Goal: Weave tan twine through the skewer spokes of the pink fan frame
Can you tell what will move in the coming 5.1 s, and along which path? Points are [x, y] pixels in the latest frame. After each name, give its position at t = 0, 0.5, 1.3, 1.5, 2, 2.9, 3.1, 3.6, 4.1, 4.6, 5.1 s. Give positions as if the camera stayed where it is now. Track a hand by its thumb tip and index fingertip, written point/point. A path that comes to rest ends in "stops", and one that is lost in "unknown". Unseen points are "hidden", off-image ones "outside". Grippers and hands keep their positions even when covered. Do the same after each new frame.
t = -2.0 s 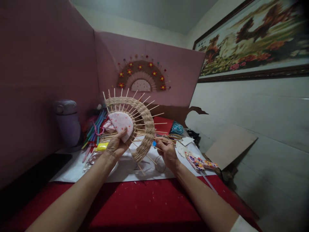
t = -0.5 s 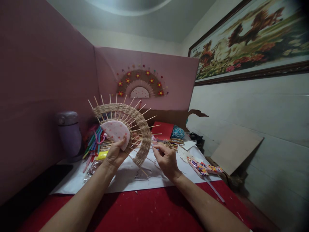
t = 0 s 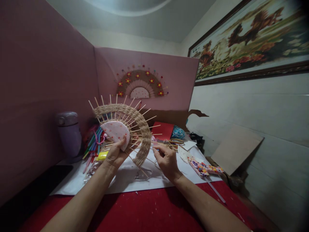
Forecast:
right hand: [154, 149]/[151, 148] [154, 151]/[151, 148] [157, 146]/[155, 148] [160, 144]/[160, 149] [159, 146]/[158, 147] [154, 153]/[149, 146] [155, 154]/[149, 148] [160, 153]/[151, 150] [152, 157]/[146, 151] stops

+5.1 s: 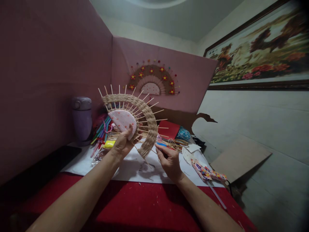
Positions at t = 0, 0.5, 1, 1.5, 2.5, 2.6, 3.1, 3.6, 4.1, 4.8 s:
pink fan frame with skewer spokes and woven twine: [131, 120] [134, 118] [128, 117] [128, 116] [139, 105] [139, 105] [144, 109] [147, 111] [147, 115] [143, 113]
left hand: [133, 126]/[134, 126] [140, 129]/[144, 130] [137, 126]/[141, 127] [138, 125]/[142, 127] [149, 112]/[153, 113] [150, 113]/[154, 114] [149, 116]/[155, 118] [150, 116]/[157, 119] [150, 118]/[155, 122] [147, 117]/[153, 120]
right hand: [157, 150]/[154, 145] [161, 147]/[158, 141] [162, 147]/[159, 145] [159, 148]/[157, 147] [163, 141]/[160, 141] [164, 141]/[161, 142] [169, 138]/[167, 139] [169, 137]/[166, 138] [172, 139]/[170, 138] [176, 138]/[175, 139]

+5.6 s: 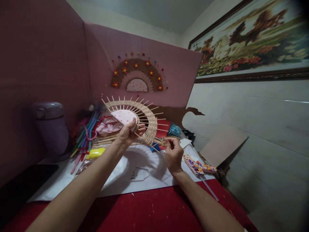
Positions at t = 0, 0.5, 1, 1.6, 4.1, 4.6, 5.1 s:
pink fan frame with skewer spokes and woven twine: [132, 117] [137, 120] [138, 121] [138, 120] [147, 120] [140, 120] [140, 120]
left hand: [135, 119]/[142, 123] [140, 125]/[145, 128] [141, 126]/[145, 129] [140, 125]/[144, 127] [142, 122]/[150, 123] [135, 122]/[146, 124] [135, 123]/[146, 125]

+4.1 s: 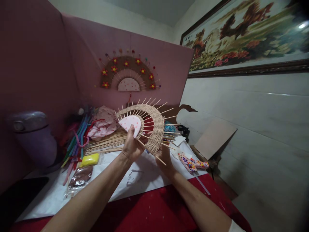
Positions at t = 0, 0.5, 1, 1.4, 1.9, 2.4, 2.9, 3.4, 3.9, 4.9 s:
pink fan frame with skewer spokes and woven twine: [140, 124] [133, 124] [132, 124] [133, 123] [133, 124] [133, 125] [134, 126] [134, 125] [135, 126] [133, 123]
left hand: [135, 125]/[144, 126] [128, 126]/[139, 127] [129, 126]/[139, 129] [129, 127]/[140, 128] [128, 127]/[139, 128] [129, 128]/[138, 129] [130, 128]/[138, 130] [130, 128]/[137, 129] [130, 128]/[139, 130] [134, 127]/[146, 132]

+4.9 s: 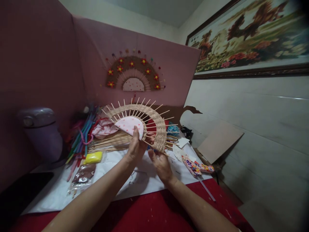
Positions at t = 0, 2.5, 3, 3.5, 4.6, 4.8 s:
pink fan frame with skewer spokes and woven twine: [138, 122] [127, 138] [157, 157] [156, 173] [153, 175] [152, 173]
left hand: [138, 127]/[150, 132] [152, 146]/[153, 147] unknown
right hand: [149, 149]/[147, 144] [156, 144]/[151, 146] [169, 134]/[166, 140] [159, 142]/[160, 149] [153, 145]/[156, 151] [152, 144]/[156, 150]

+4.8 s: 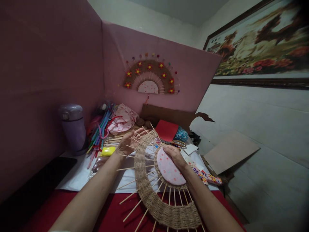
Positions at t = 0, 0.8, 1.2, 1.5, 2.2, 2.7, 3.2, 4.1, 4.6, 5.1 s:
pink fan frame with skewer spokes and woven twine: [161, 174] [162, 180] [162, 180] [162, 180] [165, 180] [163, 177] [164, 176] stops
left hand: [136, 131]/[144, 129] [142, 143]/[149, 133] [143, 142]/[149, 134] [143, 144]/[149, 135] [143, 134]/[146, 141] [143, 136]/[145, 139] [142, 139]/[144, 136] [143, 136]/[142, 137] [145, 139]/[145, 140] [145, 140]/[146, 140]
right hand: [164, 147]/[166, 153] [161, 143]/[161, 146] [160, 143]/[161, 145] [162, 151]/[163, 154] [167, 156]/[167, 160] [167, 156]/[166, 159] [167, 156]/[166, 159] [168, 155]/[168, 159] stops

